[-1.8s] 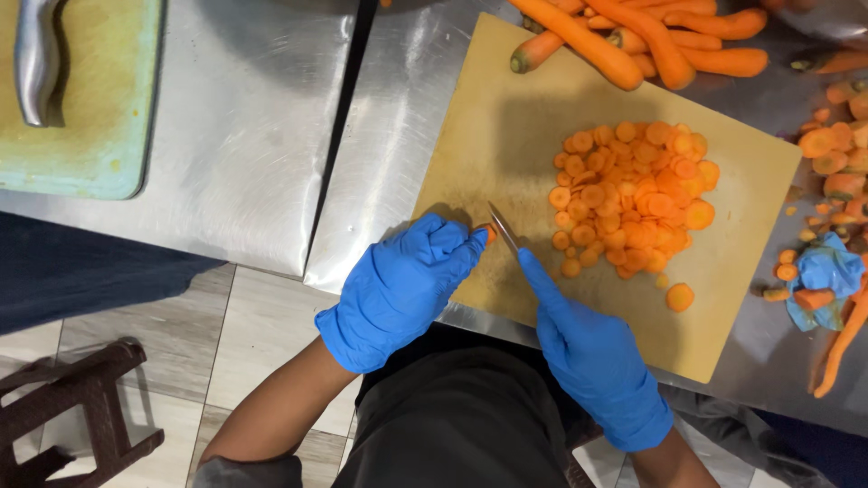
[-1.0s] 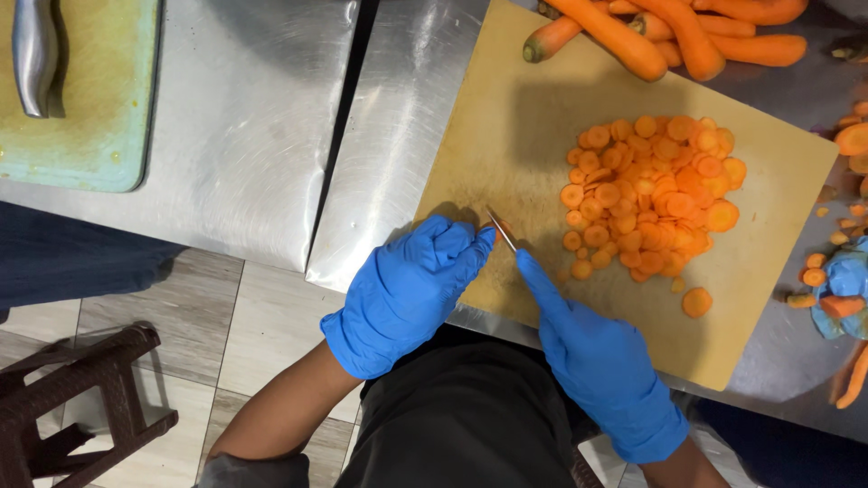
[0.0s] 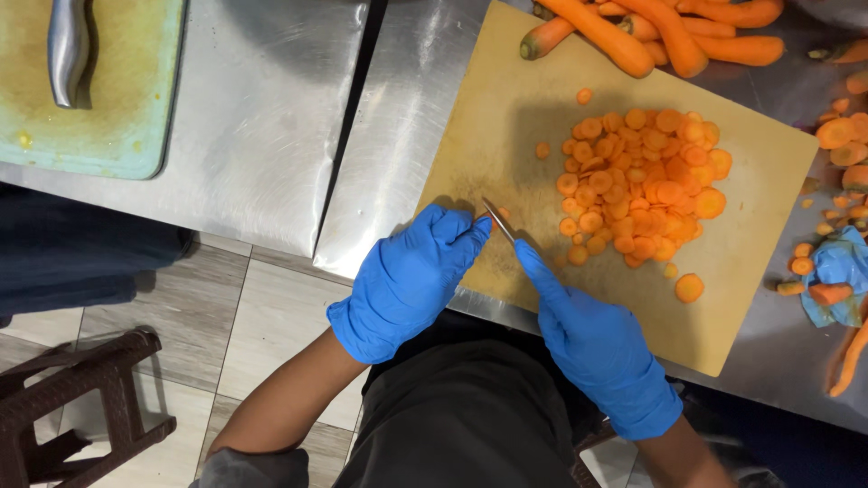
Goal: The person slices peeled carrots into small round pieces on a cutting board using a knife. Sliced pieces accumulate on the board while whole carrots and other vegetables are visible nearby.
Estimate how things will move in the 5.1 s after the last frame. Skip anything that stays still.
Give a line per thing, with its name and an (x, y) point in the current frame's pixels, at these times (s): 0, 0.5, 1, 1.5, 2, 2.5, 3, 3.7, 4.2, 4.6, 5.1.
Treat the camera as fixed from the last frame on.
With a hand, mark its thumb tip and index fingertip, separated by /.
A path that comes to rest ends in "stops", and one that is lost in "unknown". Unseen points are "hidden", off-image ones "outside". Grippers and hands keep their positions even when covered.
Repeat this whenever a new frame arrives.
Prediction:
small kitchen knife: (503, 226) (505, 225) (506, 228) (504, 227) (504, 228) (504, 229) (513, 242) (510, 233) stops
peeled carrot: (487, 224) (489, 223) (487, 225) (486, 224) (486, 225) (486, 228) (492, 238) (502, 239) (493, 233) stops
left hand: (465, 249)/(493, 215) (471, 248)/(489, 222) (463, 252)/(491, 222) (463, 253)/(489, 218) (468, 250)/(487, 220) (467, 252)/(487, 226) (480, 259)/(495, 235) (477, 264)/(499, 237) (479, 254)/(491, 232) stops

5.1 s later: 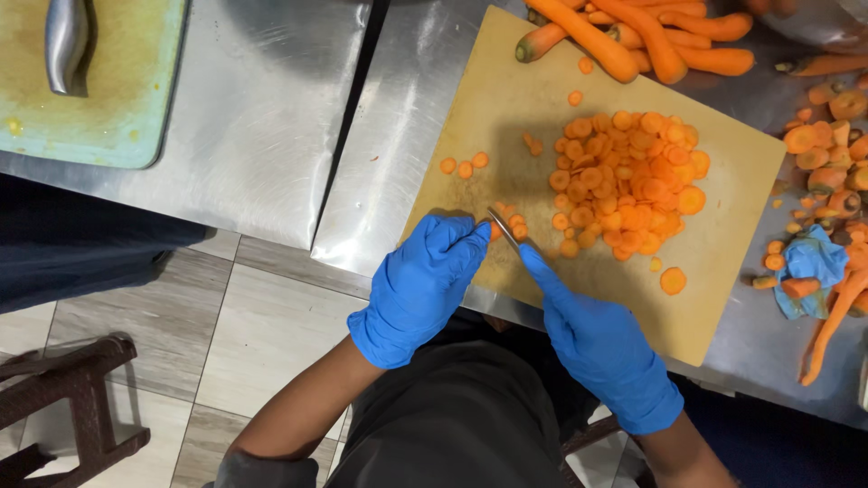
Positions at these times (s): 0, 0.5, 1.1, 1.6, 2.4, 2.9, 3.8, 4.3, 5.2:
left hand: (479, 251)/(491, 227) (478, 250)/(489, 225) (480, 248)/(483, 224) (479, 250)/(483, 228) (476, 251)/(484, 222) (479, 251)/(481, 223) stops

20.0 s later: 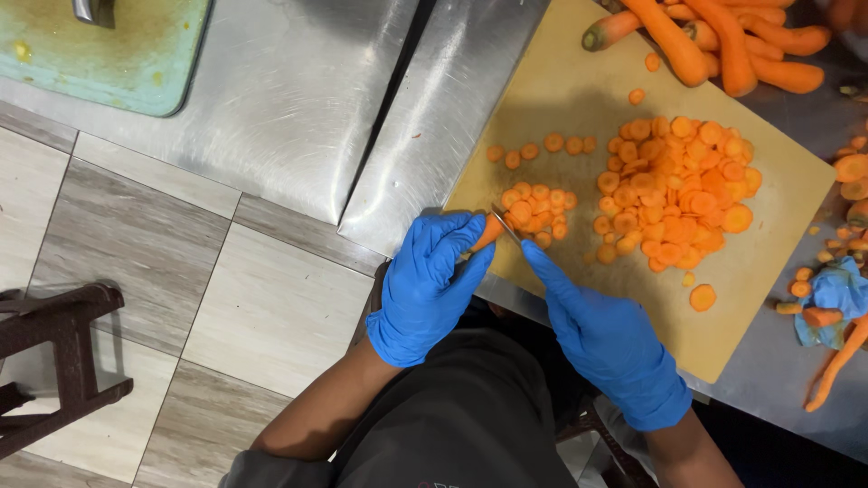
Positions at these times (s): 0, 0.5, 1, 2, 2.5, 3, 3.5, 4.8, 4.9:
left hand: (489, 248)/(482, 216) (489, 249)/(483, 217) (490, 248)/(485, 216) (484, 247)/(478, 217) (482, 248)/(476, 218) (485, 247)/(478, 221) (486, 251)/(479, 223) (489, 258)/(485, 229) (492, 261)/(488, 233)

